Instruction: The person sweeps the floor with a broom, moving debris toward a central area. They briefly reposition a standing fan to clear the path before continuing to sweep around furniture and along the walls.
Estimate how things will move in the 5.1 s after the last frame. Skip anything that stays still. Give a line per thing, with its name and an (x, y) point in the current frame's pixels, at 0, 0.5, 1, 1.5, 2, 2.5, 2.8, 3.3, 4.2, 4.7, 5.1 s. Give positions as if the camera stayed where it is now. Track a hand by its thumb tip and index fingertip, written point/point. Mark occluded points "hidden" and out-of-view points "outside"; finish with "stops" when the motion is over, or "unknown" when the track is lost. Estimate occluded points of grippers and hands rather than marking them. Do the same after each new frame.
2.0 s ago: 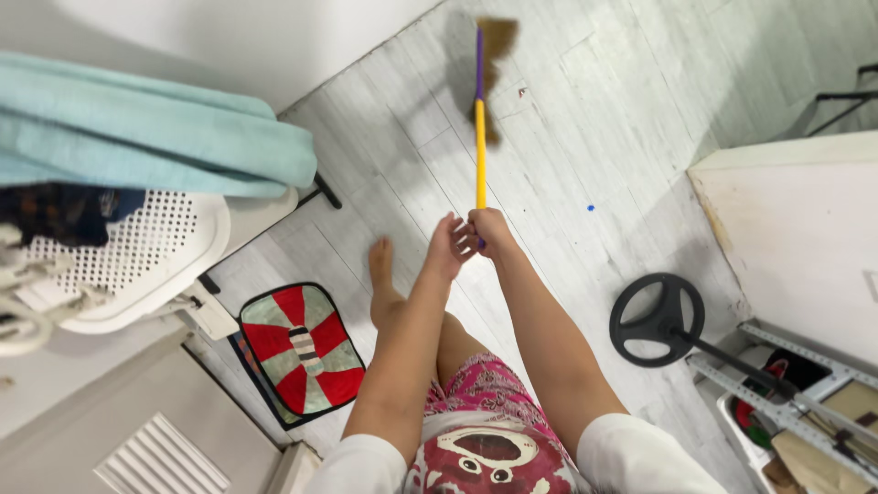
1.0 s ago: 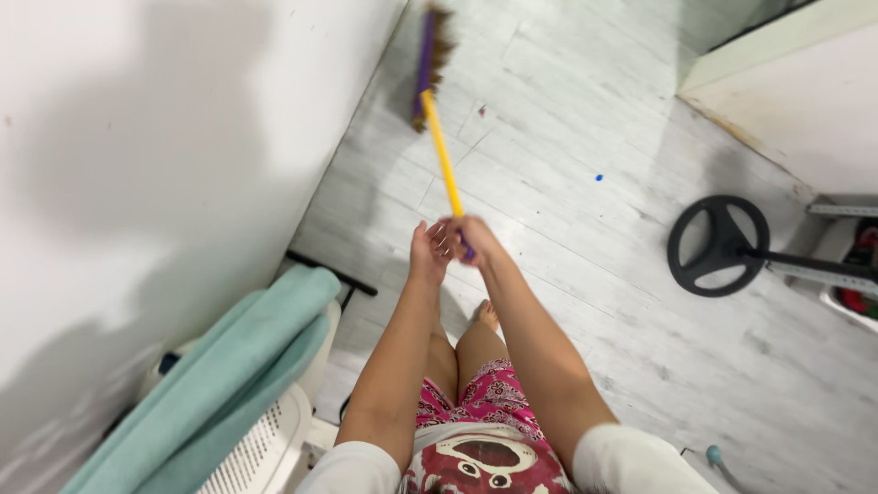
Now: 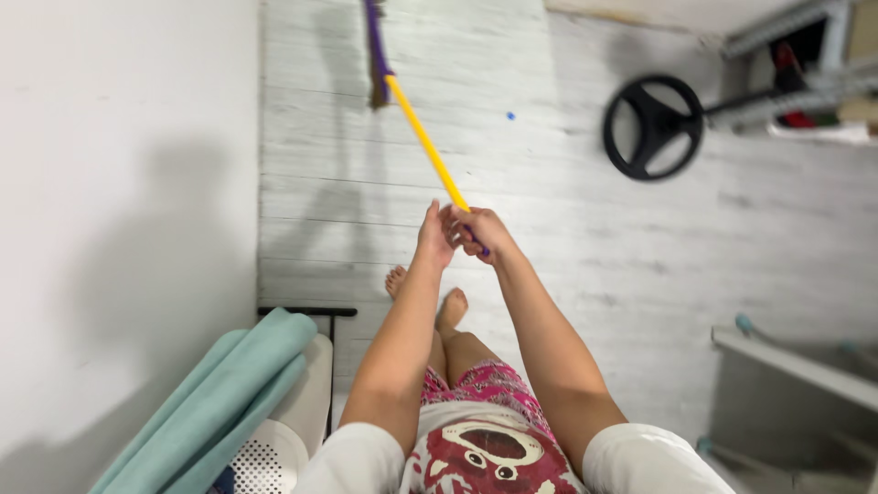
broom with yellow handle and purple head: (414, 121) (507, 158) (603, 279) (491, 166) (515, 125) (496, 201) (476, 128) (503, 118) (606, 406) (551, 318) (587, 254)
left hand: (435, 204)/(455, 204) (516, 247)/(520, 238) (552, 294)/(544, 301) (444, 194)/(456, 207) (459, 186)/(463, 213) (457, 203)/(459, 219) (432, 172)/(442, 188) (476, 200)/(494, 220) (554, 391)/(540, 401) (512, 334)/(514, 352) (528, 314)/(531, 331)
right hand: (457, 213)/(459, 224) (526, 268)/(521, 276) (543, 291)/(534, 296) (459, 204)/(467, 210) (465, 198)/(464, 201) (460, 215)/(454, 214) (457, 174)/(467, 182) (484, 234)/(484, 231) (543, 401)/(537, 395) (508, 345)/(505, 349) (536, 329)/(533, 331)

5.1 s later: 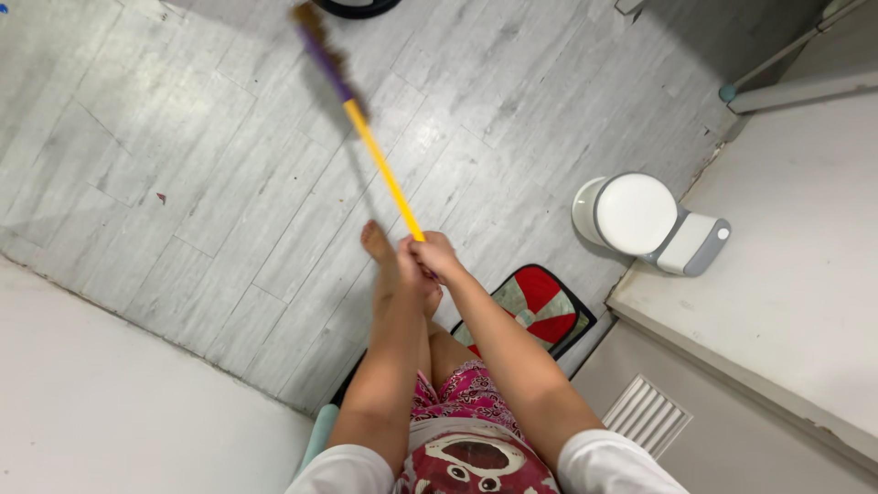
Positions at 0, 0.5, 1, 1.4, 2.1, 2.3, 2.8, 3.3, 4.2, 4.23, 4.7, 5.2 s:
broom with yellow handle and purple head: (372, 144) (492, 109) (249, 99) (366, 10) outside outside outside outside outside outside outside outside
black standing fan: (357, 7) (357, 7) (357, 7) (357, 7) (357, 7) (357, 7) (357, 7) (357, 7) outside outside outside outside
left hand: (408, 235)/(425, 242) (441, 174)/(457, 182) (314, 154)/(332, 160) (360, 99)/(387, 107) (273, 61)/(271, 54) outside outside outside outside outside outside outside
right hand: (411, 246)/(411, 249) (467, 157)/(464, 165) (320, 155)/(317, 163) (371, 103)/(371, 109) (257, 27)/(258, 33) outside outside outside outside outside outside outside

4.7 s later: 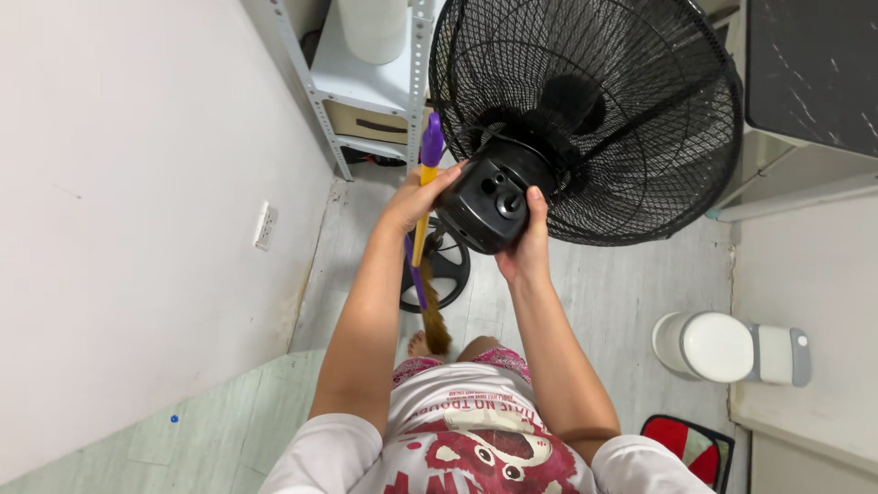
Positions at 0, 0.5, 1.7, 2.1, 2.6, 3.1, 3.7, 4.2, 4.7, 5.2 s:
broom with yellow handle and purple head: (421, 231) (527, 253) (829, 219) outside outside outside outside (853, 221) (682, 237) (625, 196)
black standing fan: (528, 165) (639, 201) outside outside outside outside outside outside stops
left hand: (457, 171)/(466, 167) (582, 202)/(588, 196) outside outside outside outside outside outside (724, 275)/(725, 268) (659, 264)/(646, 245)
right hand: (537, 190)/(506, 178) (671, 238)/(634, 216) outside outside outside outside outside outside (771, 269)/(751, 262) (667, 256)/(661, 253)

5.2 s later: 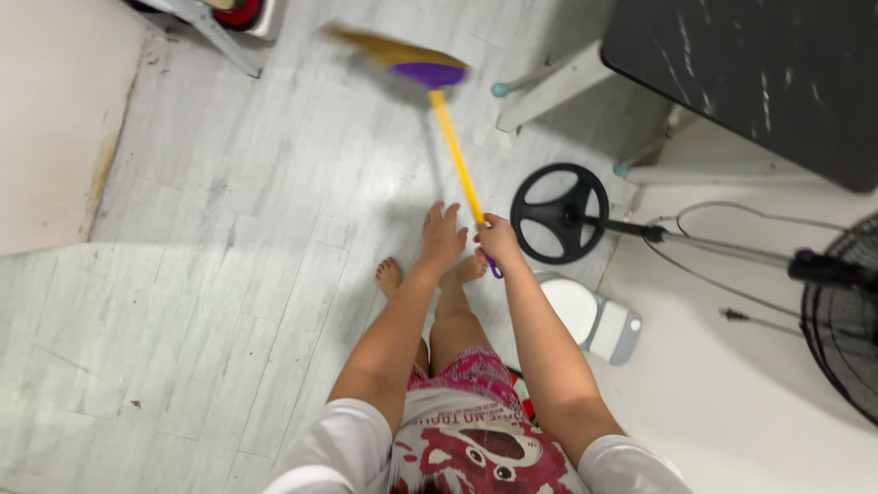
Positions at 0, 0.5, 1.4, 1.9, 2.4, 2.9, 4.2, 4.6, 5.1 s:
broom with yellow handle and purple head: (450, 137) (386, 191) (306, 167) (127, 259) (229, 360) (415, 403) (324, 401) (140, 379) (79, 301)
left hand: (465, 232)/(456, 205) (370, 229)/(377, 232) (317, 209)/(328, 214) (213, 252)/(226, 241) (280, 305)/(279, 291) (383, 367)/(376, 345) (323, 376)/(317, 351) (213, 377)/(216, 345) (168, 270)/(174, 253)
right hand: (480, 224)/(478, 218) (380, 231)/(378, 233) (329, 195)/(327, 200) (200, 249)/(212, 258) (271, 323)/(270, 325) (388, 354)/(391, 355) (318, 357)/(321, 355) (198, 334)/(197, 332) (164, 286)/(163, 285)

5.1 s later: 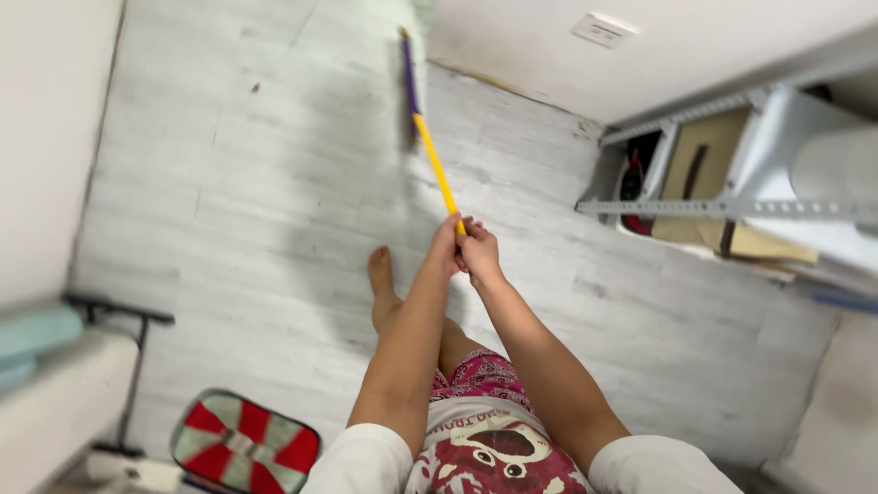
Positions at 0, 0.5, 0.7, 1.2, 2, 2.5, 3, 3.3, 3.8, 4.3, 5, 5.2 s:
broom with yellow handle and purple head: (431, 151) (561, 196) (494, 152) (470, 116) (399, 93) (506, 154) (622, 169) (616, 175) (634, 178) (614, 170) (586, 163) (608, 173)
left hand: (457, 215)/(472, 221) (518, 233)/(522, 244) (466, 197)/(476, 209) (463, 183)/(488, 205) (415, 152)/(427, 160) (500, 205)/(498, 216) (576, 219)/(575, 228) (579, 211)/(571, 218) (584, 219)/(574, 231) (586, 219)/(586, 237) (570, 203)/(576, 227) (568, 208)/(574, 226)
right hand: (458, 238)/(453, 227) (526, 229)/(525, 237) (481, 196)/(477, 196) (482, 192)/(480, 192) (426, 158)/(420, 164) (497, 207)/(486, 210) (581, 222)/(573, 224) (588, 214)/(580, 214) (599, 232)/(590, 231) (600, 237)/(589, 234) (574, 217)/(564, 217) (577, 216)/(571, 216)

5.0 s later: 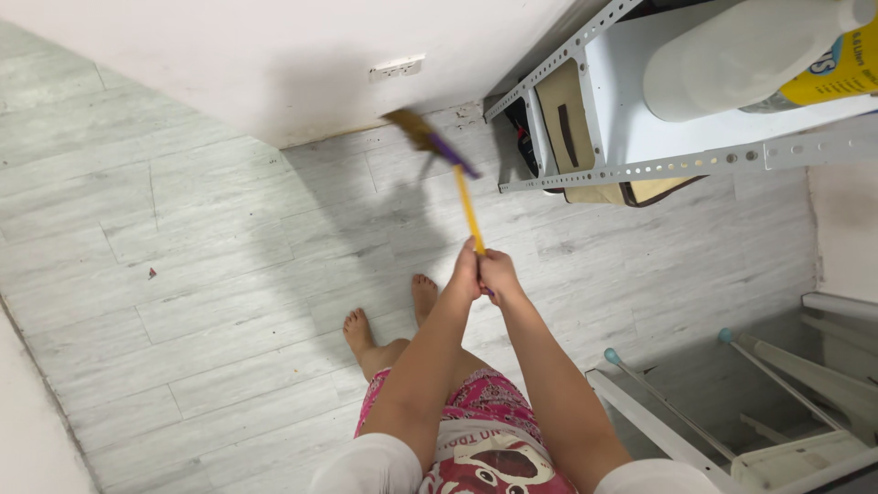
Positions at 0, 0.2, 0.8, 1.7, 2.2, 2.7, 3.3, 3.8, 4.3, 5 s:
broom with yellow handle and purple head: (464, 193) (490, 188) (451, 200) (456, 203) (337, 234) (405, 225) (350, 239) (300, 244) (339, 232) (311, 233)
left hand: (472, 236)/(490, 254) (474, 239)/(488, 254) (460, 240)/(465, 254) (446, 251)/(448, 267) (362, 269)/(370, 277) (382, 283)/(388, 298) (364, 294)/(373, 308) (316, 300)/(339, 302) (330, 295)/(360, 298) (324, 303)/(347, 298)
right hand: (479, 255)/(471, 258) (485, 245)/(480, 247) (464, 250)/(460, 255) (452, 256)/(448, 259) (370, 270)/(372, 279) (398, 276)/(393, 279) (356, 307)/(352, 313) (311, 314)/(315, 313) (337, 297)/(347, 293) (331, 309)/(334, 299)

